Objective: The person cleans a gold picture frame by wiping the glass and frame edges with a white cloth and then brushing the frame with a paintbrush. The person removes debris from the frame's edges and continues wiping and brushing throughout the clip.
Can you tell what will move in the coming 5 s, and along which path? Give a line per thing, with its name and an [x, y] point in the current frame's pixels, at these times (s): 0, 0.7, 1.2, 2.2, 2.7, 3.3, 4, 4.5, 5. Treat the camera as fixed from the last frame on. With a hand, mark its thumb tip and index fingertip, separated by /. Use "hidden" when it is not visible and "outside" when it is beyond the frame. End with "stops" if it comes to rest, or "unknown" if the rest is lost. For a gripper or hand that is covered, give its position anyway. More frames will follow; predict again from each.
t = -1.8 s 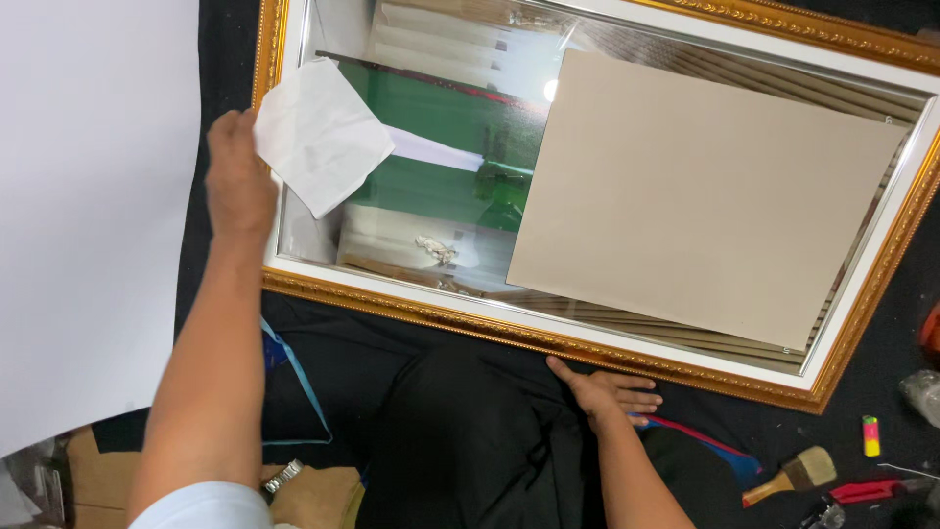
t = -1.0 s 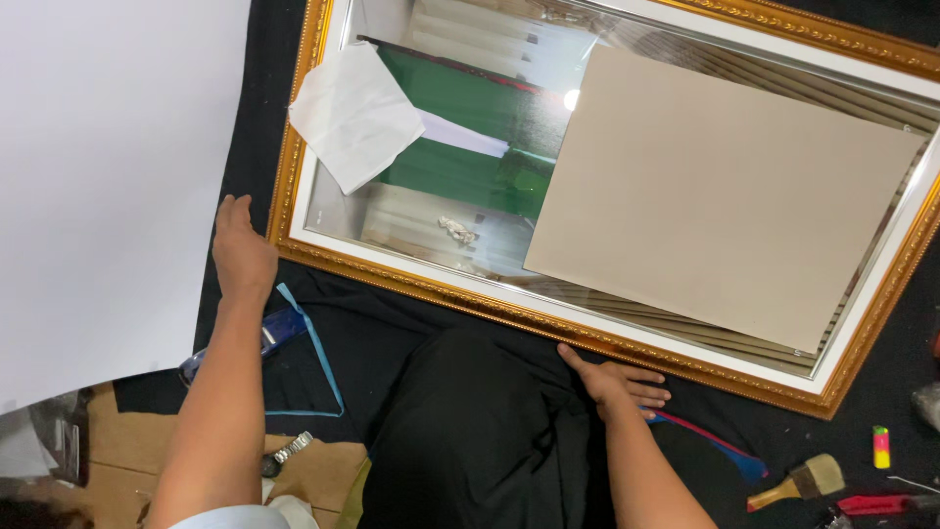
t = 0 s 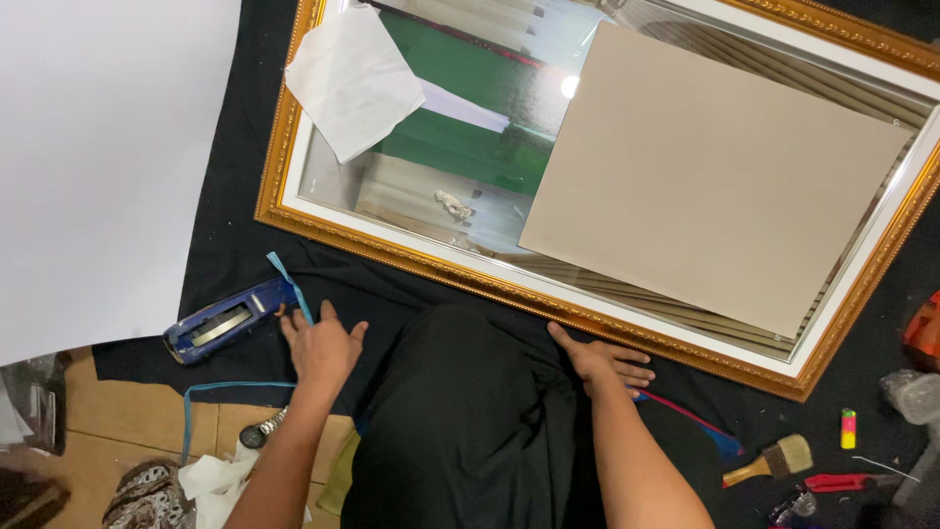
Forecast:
small crumpled white cloth: [452, 204] [452, 204] [450, 228] [481, 242] [499, 214] [497, 212] [496, 237] [509, 232] [488, 237]
left hand: [365, 325]/[322, 298] [468, 306]/[366, 289] [474, 303]/[370, 291] [474, 298]/[371, 288] [473, 302]/[373, 290] [475, 300]/[373, 292] stops
right hand: [551, 326]/[646, 362] [562, 337]/[635, 356] [474, 238]/[468, 225] [511, 248]/[513, 243] [518, 232]/[523, 231] [519, 236]/[523, 233] [523, 240]/[526, 238] [524, 237]/[530, 238] [507, 237]/[513, 238]

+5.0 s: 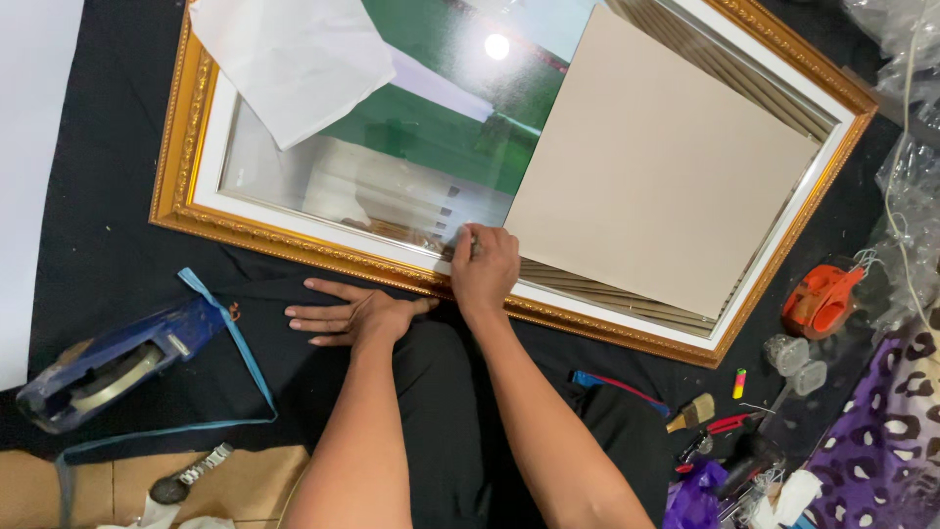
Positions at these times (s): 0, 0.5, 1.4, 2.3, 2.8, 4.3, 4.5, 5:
small crumpled white cloth: [468, 232] [489, 221] [480, 237] [466, 235] [445, 192] [542, 17] [541, 6] outside
right hand: [474, 227]/[478, 227] [483, 234]/[484, 233] [488, 231]/[491, 229] [480, 213]/[478, 204] [452, 214]/[448, 189] [552, 41]/[542, 33] [536, 49]/[535, 34] outside

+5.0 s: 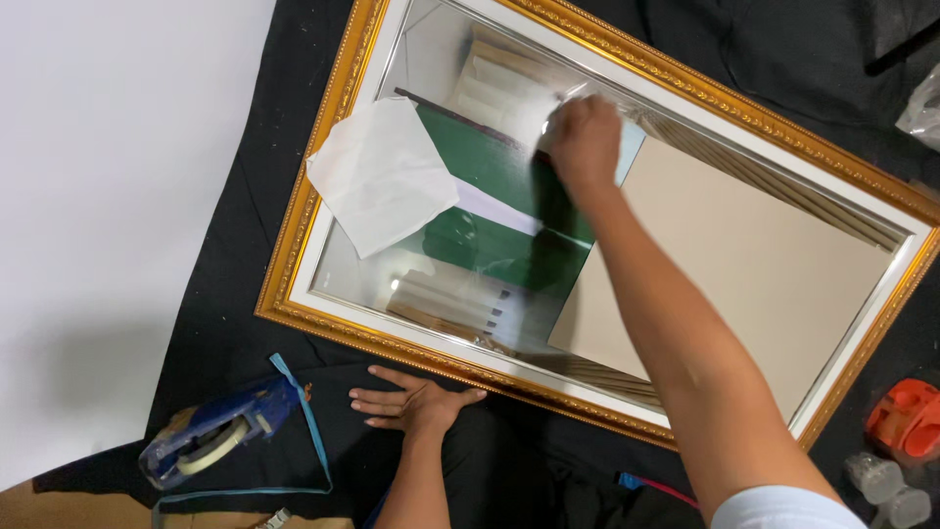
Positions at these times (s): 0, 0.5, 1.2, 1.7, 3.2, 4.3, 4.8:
small crumpled white cloth: [555, 115] [552, 107] [565, 383] [699, 447] [693, 447] [695, 437] [691, 436]
beige cardboard sheet: [727, 273] [727, 273] [727, 273] [727, 273] [710, 307] [738, 280] [755, 276]
left hand: [480, 395]/[367, 376] [475, 395]/[362, 378] [455, 403]/[342, 385] [431, 407]/[340, 390] [611, 405]/[625, 363] [626, 387]/[640, 335] [632, 394]/[651, 331]
right hand: [554, 128]/[558, 126] [550, 116]/[551, 115] [562, 399]/[565, 385] [692, 447]/[692, 443] [682, 454]/[693, 444] [684, 445]/[687, 437] [679, 443]/[686, 437]

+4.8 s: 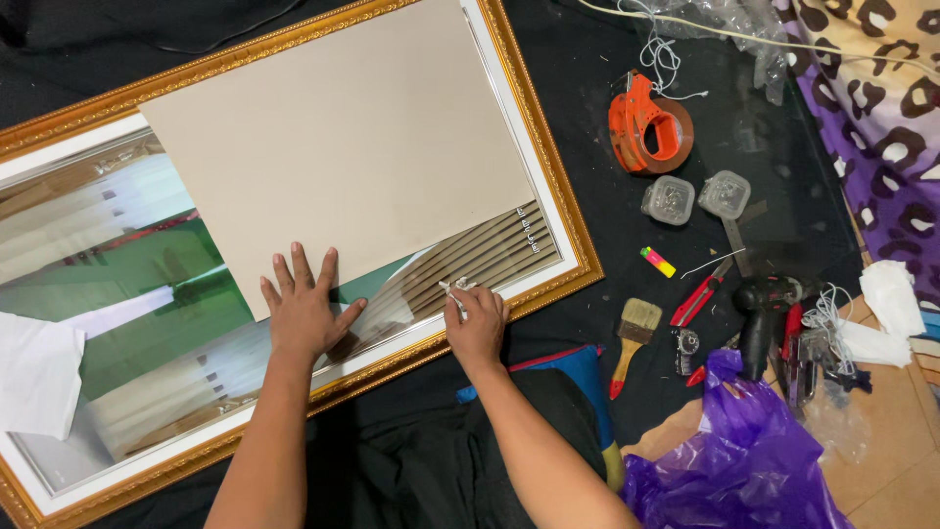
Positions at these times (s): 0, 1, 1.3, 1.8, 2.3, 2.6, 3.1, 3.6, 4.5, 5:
small crumpled white cloth: [455, 289] [474, 246] [370, 313] [459, 253] [476, 246] [361, 340] [454, 278] [551, 258] [548, 318] [548, 318]
beige cardboard sheet: [341, 148] [340, 184] stops
paintbrush with red-tipped wooden handle: [633, 341] [633, 341] [633, 341] [633, 341] [633, 341] [633, 341] [633, 341] [633, 341] [621, 331] [638, 311]
left hand: [367, 305]/[333, 251] [430, 374]/[378, 393] [429, 367]/[340, 413] [425, 370]/[328, 421] [427, 371]/[333, 423] [418, 369]/[331, 430] [429, 371]/[338, 421] [430, 370]/[335, 419] [433, 380]/[394, 401] [434, 374]/[380, 396]
right hand: [450, 302]/[454, 293] [465, 260]/[468, 264] [363, 326]/[357, 317] [448, 268]/[447, 267] [466, 254]/[469, 253] [375, 348]/[375, 347] [447, 290]/[450, 293] [547, 267]/[548, 264] [599, 342]/[618, 340] [651, 323]/[644, 307]

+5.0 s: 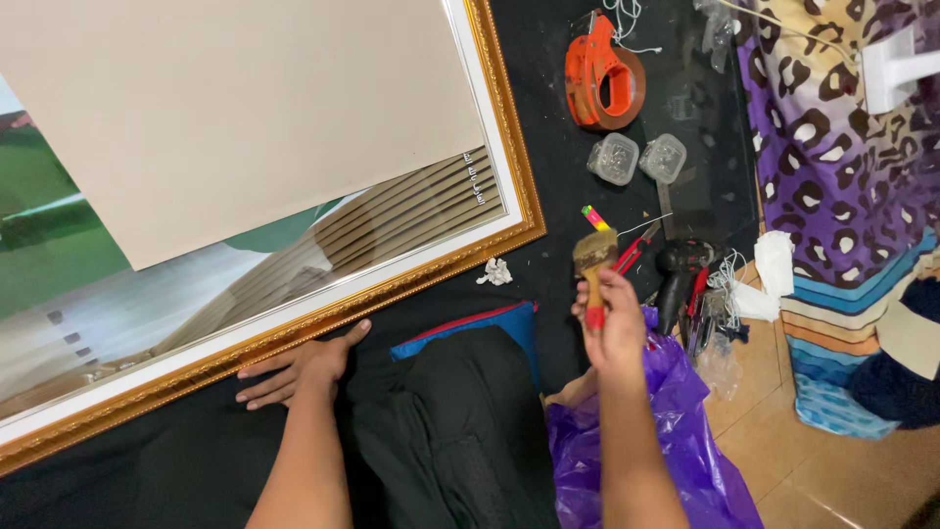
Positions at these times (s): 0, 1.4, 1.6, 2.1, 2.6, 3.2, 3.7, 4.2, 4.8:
paintbrush with red-tipped wooden handle: [593, 273] [510, 215] [529, 177] [552, 216] [563, 192] [554, 175] [523, 32] outside [565, 170]
left hand: [368, 326]/[298, 347] [371, 322]/[302, 340] [371, 320]/[306, 336] [367, 320]/[289, 332] [365, 317]/[282, 332] [366, 321]/[282, 336] [363, 328]/[290, 348] [366, 323]/[298, 344] [357, 326]/[287, 350]
right hand: [606, 286]/[599, 269] [516, 210]/[528, 187] [543, 204]/[552, 199] [548, 209]/[552, 212] [586, 181]/[583, 187] [579, 174]/[578, 172] outside/[537, 7] outside [567, 169]/[568, 169]

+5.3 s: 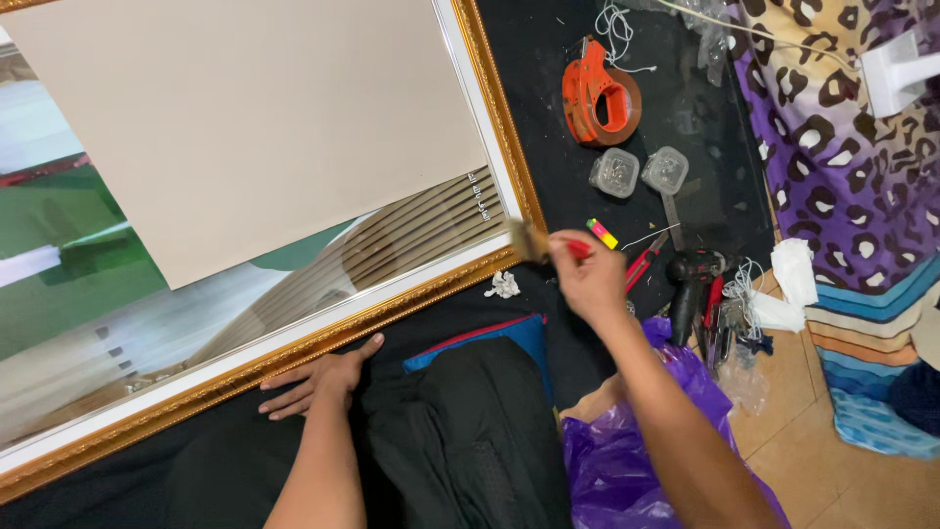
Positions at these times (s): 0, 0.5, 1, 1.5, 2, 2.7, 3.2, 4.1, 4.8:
paintbrush with red-tipped wooden handle: [546, 244] [504, 218] [430, 262] [277, 336] [414, 282] outside outside [396, 279] [154, 364]
left hand: [381, 338]/[325, 360] [386, 340]/[311, 363] [376, 338]/[260, 391] [307, 345]/[237, 391] [162, 444]/[82, 424] [152, 458]/[14, 523] [153, 452]/[22, 505] [173, 447]/[32, 514] [176, 448]/[27, 515]
right hand: [559, 241]/[561, 237] [507, 222]/[504, 223] [421, 265]/[427, 266] [281, 342]/[282, 327] [410, 274]/[420, 263] outside outside [376, 274]/[393, 275] [181, 366]/[189, 346]

